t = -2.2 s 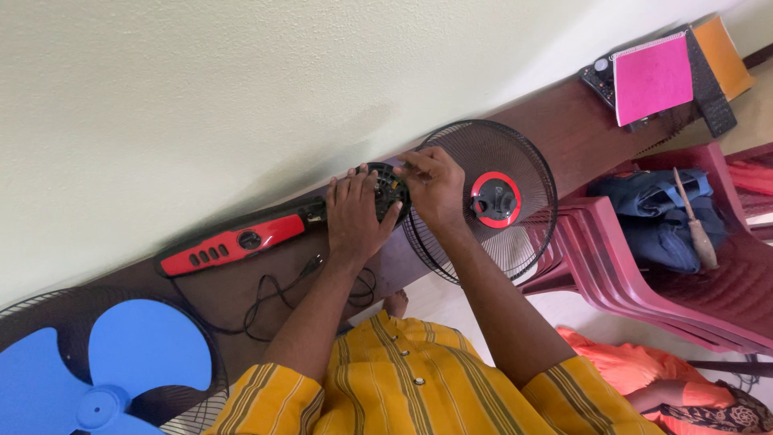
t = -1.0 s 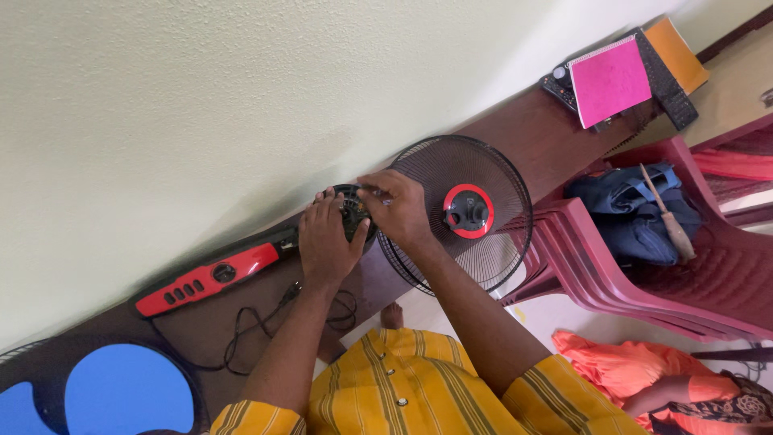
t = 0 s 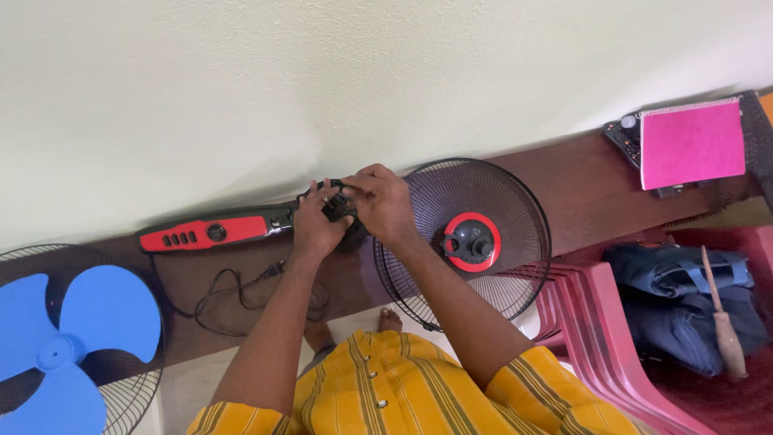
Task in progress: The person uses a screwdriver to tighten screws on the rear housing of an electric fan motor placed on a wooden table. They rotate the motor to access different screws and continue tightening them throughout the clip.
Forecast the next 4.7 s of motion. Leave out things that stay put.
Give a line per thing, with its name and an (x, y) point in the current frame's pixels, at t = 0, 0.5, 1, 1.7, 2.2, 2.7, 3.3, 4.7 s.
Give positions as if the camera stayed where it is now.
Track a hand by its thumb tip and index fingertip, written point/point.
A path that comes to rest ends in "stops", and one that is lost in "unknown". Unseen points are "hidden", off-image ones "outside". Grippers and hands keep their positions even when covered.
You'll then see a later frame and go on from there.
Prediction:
left hand: (350, 220)/(338, 190) (350, 222)/(340, 197) (350, 222)/(340, 197) (349, 222)/(341, 202) (348, 219)/(341, 207) (348, 220)/(341, 207) (349, 221)/(342, 207) (332, 228)/(341, 204)

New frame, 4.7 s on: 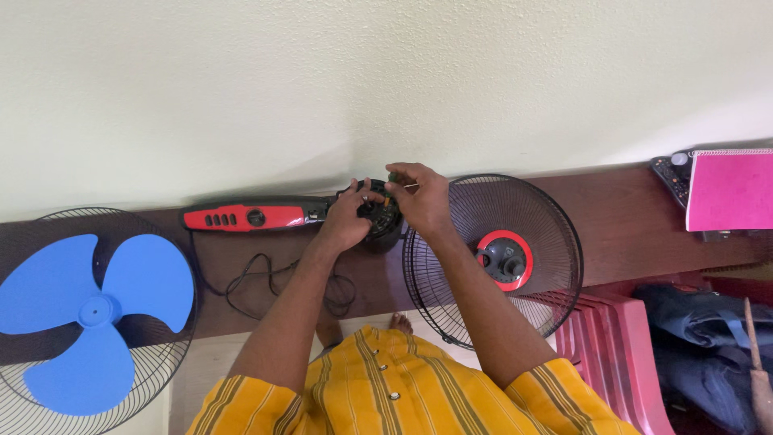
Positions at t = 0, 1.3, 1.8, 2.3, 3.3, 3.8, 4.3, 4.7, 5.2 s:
small green screwdriver: (391, 187) (374, 202) (372, 204) stops
left hand: (369, 224)/(381, 201) (366, 229)/(377, 193) (367, 230)/(373, 182) (366, 230)/(373, 184) (367, 227)/(368, 198) (369, 227)/(369, 190) (368, 227)/(370, 192) (368, 227)/(369, 199) (368, 227)/(365, 211)
right hand: (389, 186)/(389, 169) (372, 200)/(381, 188) (366, 203)/(369, 184) (364, 200)/(369, 188) (363, 198)/(364, 185) (367, 196)/(369, 189) (362, 198)/(362, 190) (366, 198)/(366, 189) (364, 195)/(365, 184)

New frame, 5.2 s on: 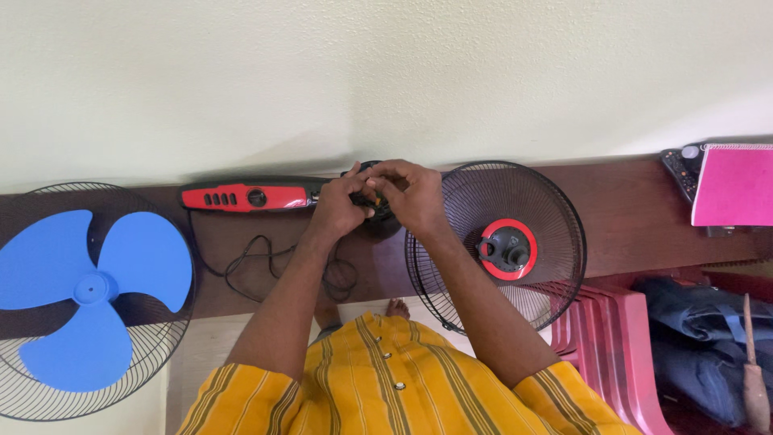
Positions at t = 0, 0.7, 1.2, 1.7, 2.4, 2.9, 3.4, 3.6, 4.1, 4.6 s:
small green screwdriver: (377, 193) (374, 195) (376, 194) (375, 194) (376, 193) (378, 193) (391, 185) (399, 171) (387, 172) (387, 173)
left hand: (372, 213)/(370, 198) (371, 213)/(362, 199) (374, 214)/(365, 173) (373, 216)/(373, 175) (371, 215)/(371, 176) (373, 216)/(370, 179) (380, 209)/(376, 182) (386, 212)/(373, 182) (389, 215)/(360, 174) (388, 215)/(362, 177)
right hand: (371, 180)/(372, 169) (371, 185)/(374, 176) (374, 184)/(376, 173) (375, 185)/(376, 177) (377, 191)/(375, 175) (378, 186)/(374, 175) (392, 172)/(401, 156) (408, 154)/(419, 137) (390, 162)/(397, 150) (390, 165)/(393, 152)

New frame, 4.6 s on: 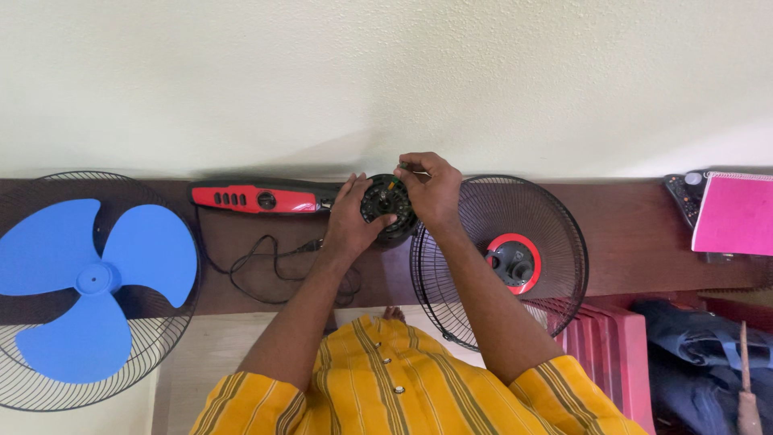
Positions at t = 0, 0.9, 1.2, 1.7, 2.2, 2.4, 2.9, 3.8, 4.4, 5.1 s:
small green screwdriver: (396, 179) (393, 178) (392, 178) (391, 178) (391, 179) (391, 178) (389, 177) (372, 189) stops
right hand: (399, 171)/(403, 159) (392, 171)/(386, 158) (387, 174)/(390, 166) (388, 170)/(392, 165) (391, 166)/(392, 161) (396, 166)/(390, 156) (393, 165)/(386, 155) (372, 177)/(375, 170) (371, 182)/(367, 174) (365, 192)/(367, 186)

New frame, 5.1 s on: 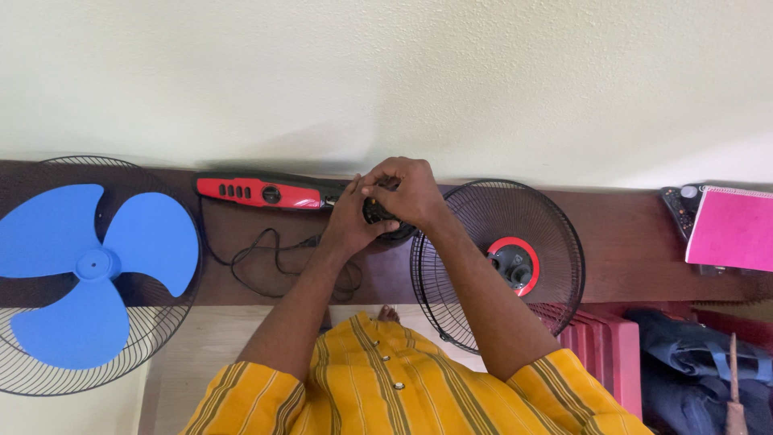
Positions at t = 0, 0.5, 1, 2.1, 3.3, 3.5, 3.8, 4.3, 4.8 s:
small green screwdriver: (374, 193) (375, 192) (376, 190) (384, 190) (390, 193) (396, 189) (396, 187) (408, 195) (406, 197)
left hand: (398, 230)/(379, 178) (399, 228)/(375, 176) (402, 232)/(377, 176) (399, 247)/(381, 174) (404, 257)/(346, 175) (400, 251)/(341, 172) (400, 247)/(349, 168) (399, 254)/(376, 187) (401, 254)/(376, 187)
right hand: (369, 191)/(371, 185) (370, 183)/(371, 176) (377, 180)/(372, 170) (383, 186)/(382, 174) (389, 187)/(389, 174) (397, 183)/(392, 172) (393, 187)/(395, 178) (414, 198)/(412, 187) (408, 198)/(409, 185)

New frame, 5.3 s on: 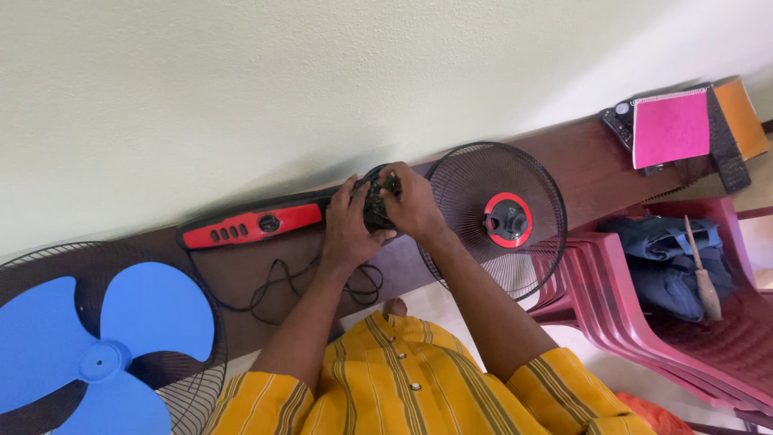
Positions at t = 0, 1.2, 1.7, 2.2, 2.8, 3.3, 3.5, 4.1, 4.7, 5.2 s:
black fan motor with red control base: (378, 202) (364, 216) stops
small green screwdriver: (389, 185) (348, 190) stops
left hand: (394, 236)/(365, 183) (383, 244)/(343, 193) (381, 243)/(338, 192) (383, 243)/(341, 197) (383, 243)/(343, 195) (383, 245)/(343, 197) (384, 244)/(344, 195) (387, 241)/(342, 191) (387, 243)/(340, 195) (389, 246)/(337, 189)
right hand: (385, 190)/(387, 176) (347, 193)/(338, 176) (338, 184)/(335, 173) (342, 180)/(341, 172) (345, 179)/(336, 167) (340, 185)/(337, 173) (344, 178)/(335, 168) (341, 188)/(339, 175) (345, 179)/(335, 165) (343, 180)/(335, 165)

